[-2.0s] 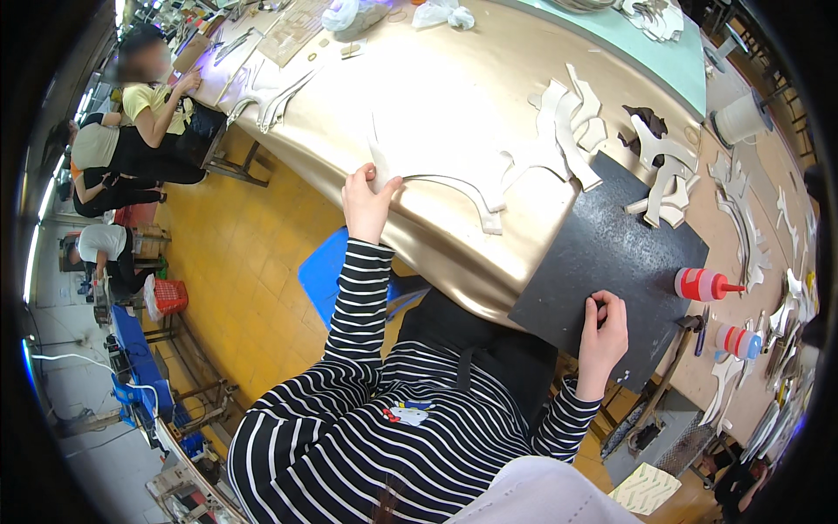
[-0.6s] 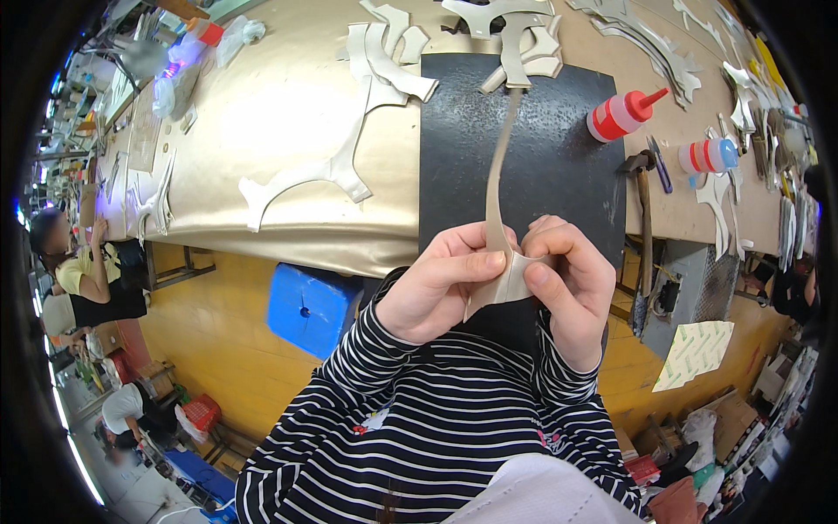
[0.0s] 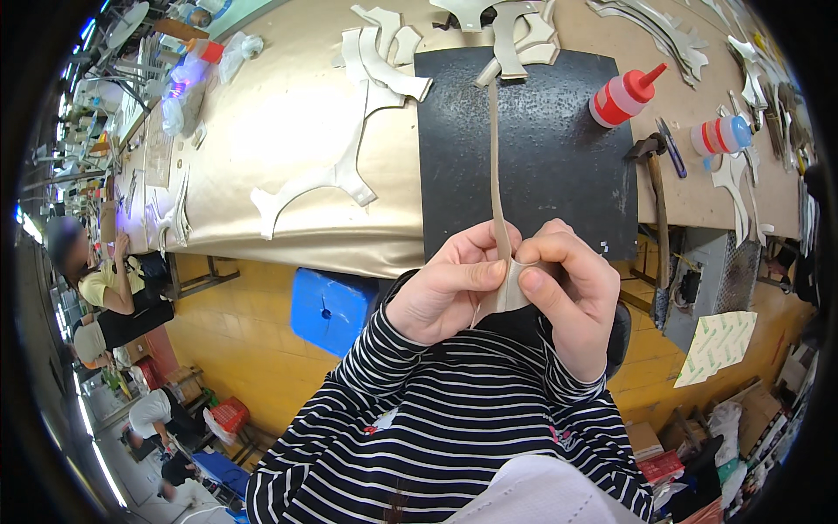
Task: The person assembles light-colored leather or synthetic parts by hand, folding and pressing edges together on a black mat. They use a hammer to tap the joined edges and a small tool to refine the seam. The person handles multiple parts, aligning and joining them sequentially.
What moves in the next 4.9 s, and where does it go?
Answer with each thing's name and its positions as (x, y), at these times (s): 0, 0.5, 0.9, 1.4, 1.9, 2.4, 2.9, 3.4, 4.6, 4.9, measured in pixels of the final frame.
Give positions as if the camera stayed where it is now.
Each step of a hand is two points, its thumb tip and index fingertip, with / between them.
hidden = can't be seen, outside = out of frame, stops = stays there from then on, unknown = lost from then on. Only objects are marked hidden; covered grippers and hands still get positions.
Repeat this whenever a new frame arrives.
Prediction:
pale gold branched leather shoe piece: (509, 269) (512, 268) (516, 249) (537, 238) (532, 241) (535, 261) (525, 270) (532, 294) (530, 242) (526, 263)
left hand: (492, 263)/(514, 242) (498, 253)/(517, 236) (502, 235)/(514, 189) (538, 257)/(539, 213) (533, 254)/(534, 221) (530, 275)/(532, 237) (527, 291)/(537, 245) (526, 294)/(534, 237) (527, 262)/(521, 229) (525, 284)/(525, 217)
right hand: (510, 281)/(516, 267) (512, 270)/(517, 257) (513, 256)/(513, 241) (541, 251)/(543, 231) (544, 252)/(549, 211) (540, 275)/(558, 247) (533, 266)/(539, 265) (530, 262)/(537, 271) (523, 267)/(536, 242) (530, 267)/(534, 257)

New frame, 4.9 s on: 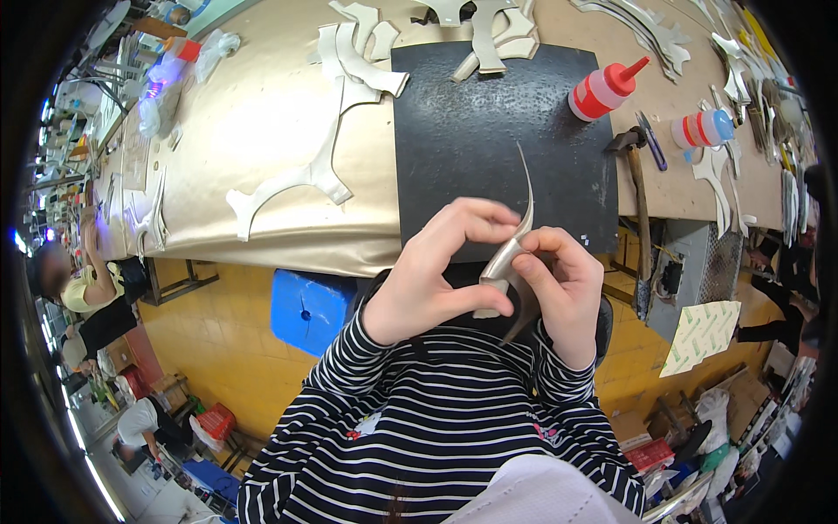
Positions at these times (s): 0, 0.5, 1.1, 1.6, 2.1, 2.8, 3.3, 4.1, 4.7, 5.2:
pale gold branched leather shoe piece: (505, 258) (504, 283) (484, 251) (455, 286) (460, 286) (455, 258) (477, 258) (506, 241) (529, 238) (508, 238)
left hand: (505, 279)/(504, 211) (493, 252)/(514, 204) (493, 271)/(487, 243) (477, 285)/(480, 267) (460, 303)/(471, 287) (450, 302)/(456, 305) (448, 264)/(420, 204) (482, 272)/(484, 247) (488, 260)/(494, 250) (475, 255)/(472, 252)
right hand: (510, 262)/(513, 251) (506, 282)/(506, 268) (516, 256)/(516, 248) (498, 271)/(504, 265) (489, 284)/(493, 277) (474, 291)/(486, 275) (498, 274)/(509, 250) (513, 264)/(517, 256) (528, 264)/(517, 255) (524, 264)/(512, 253)

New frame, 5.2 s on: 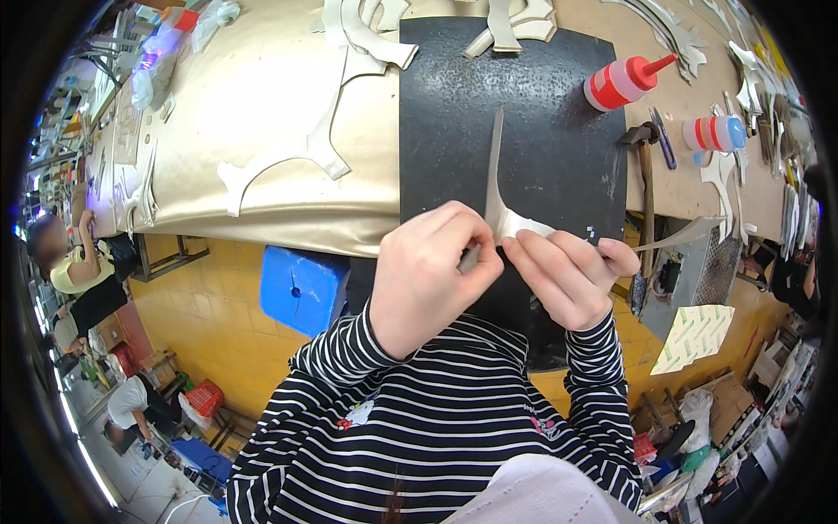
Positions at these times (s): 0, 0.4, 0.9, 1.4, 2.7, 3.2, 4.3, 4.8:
pale gold branched leather shoe piece: (516, 225) (526, 224) (538, 258) (538, 256) (531, 246) (530, 240) (515, 221) (527, 215)
left hand: (479, 241)/(477, 238) (498, 262)/(499, 236) (502, 260)/(506, 258) (496, 253)/(505, 257) (488, 254)/(500, 248) (491, 259)/(506, 242) (493, 245)/(501, 230) (487, 230)/(492, 221)
right hand: (530, 254)/(519, 241) (535, 255)/(528, 238) (519, 282)/(505, 278) (519, 284)/(505, 280) (513, 276)/(501, 266) (520, 275)/(503, 259) (523, 235)/(524, 228) (518, 225)/(520, 217)

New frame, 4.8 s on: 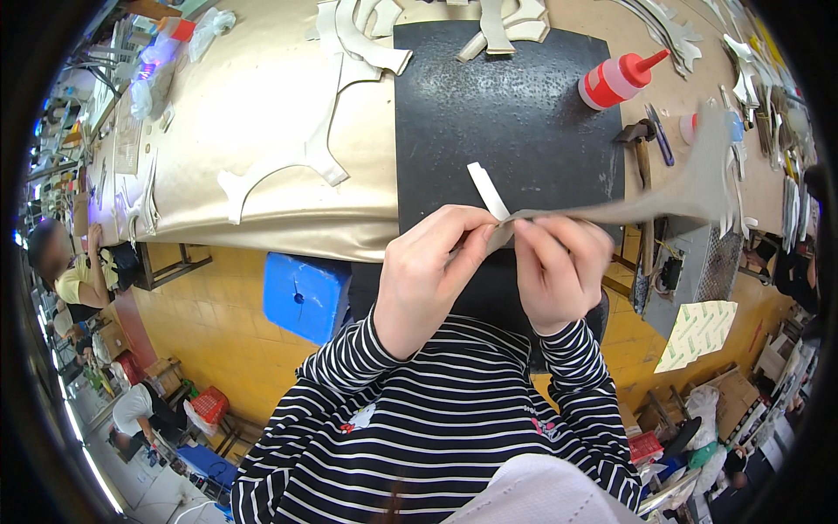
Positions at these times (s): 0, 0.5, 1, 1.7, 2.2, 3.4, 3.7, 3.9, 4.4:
pale gold branched leather shoe piece: (524, 216) (457, 187) (492, 185) (509, 201) (527, 209) (519, 211) (513, 210) (511, 209) (493, 207)
left hand: (484, 232)/(489, 223) (489, 243)/(497, 228) (501, 236)/(505, 224) (503, 238)/(501, 229) (521, 246)/(524, 235) (511, 245)/(512, 236) (507, 244)/(511, 235) (502, 242)/(504, 233) (488, 240)/(488, 237)
right hand: (515, 227)/(516, 218) (508, 233)/(509, 215) (516, 224)/(509, 209) (517, 239)/(516, 223) (531, 238)/(532, 227) (524, 246)/(524, 232) (516, 242)/(516, 228) (513, 239)/(513, 226) (501, 242)/(501, 227)

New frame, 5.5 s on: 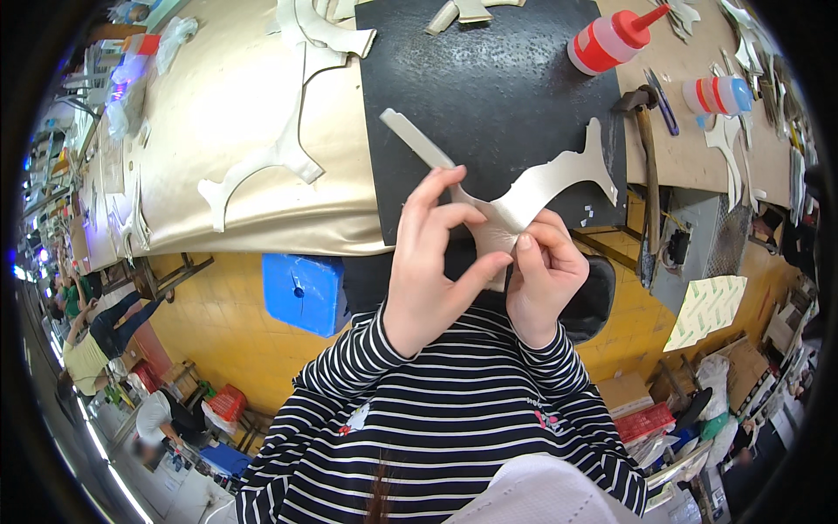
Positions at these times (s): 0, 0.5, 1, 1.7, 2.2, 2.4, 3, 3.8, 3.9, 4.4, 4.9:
pale gold branched leather shoe piece: (504, 217) (451, 221) (450, 204) (466, 219) (458, 184) (458, 175) (465, 185) (469, 193) stops
left hand: (489, 246)/(475, 208) (439, 215)/(447, 206) (437, 202)/(438, 195) (439, 209)/(448, 197) (438, 200)/(439, 186) (452, 204)/(447, 187) (450, 208)/(452, 190) (454, 217)/(459, 200) stops
right hand: (513, 237)/(513, 224) (485, 214)/(482, 195) (468, 201)/(466, 195) (473, 205)/(464, 204) (475, 197)/(470, 188) (472, 205)/(465, 187) (465, 222)/(465, 203) (476, 223)/(474, 206) stops

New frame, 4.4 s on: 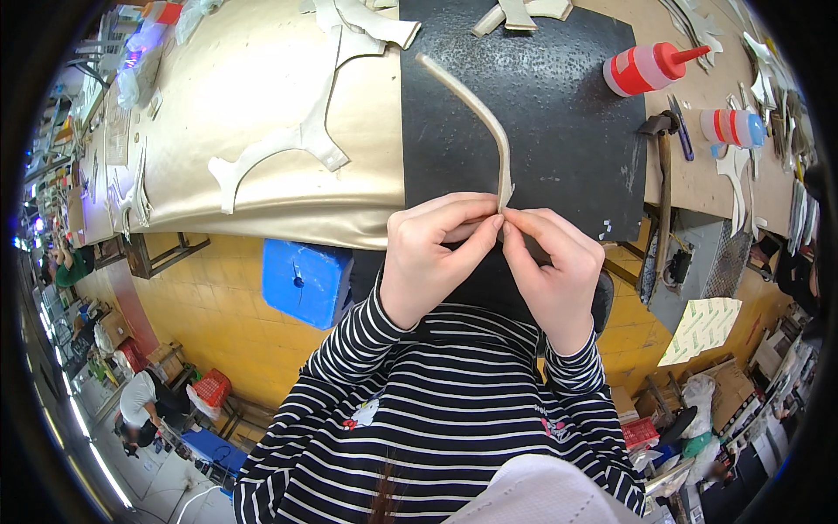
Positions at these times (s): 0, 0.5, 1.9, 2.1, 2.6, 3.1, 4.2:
pale gold branched leather shoe piece: (504, 199) (506, 197) (497, 239) (463, 170) (501, 231) (498, 198) (482, 195)
left hand: (491, 216)/(495, 202) (485, 217)/(491, 201) (481, 220)/(479, 224) (483, 226)/(484, 222) (472, 219)/(488, 209) (488, 220)/(502, 216) (461, 220)/(463, 208)
right hand: (508, 225)/(510, 211) (504, 224)/(509, 211) (506, 237)/(510, 230) (509, 237)/(512, 230) (511, 221)/(505, 216) (513, 219)/(512, 210) (480, 230)/(480, 215)

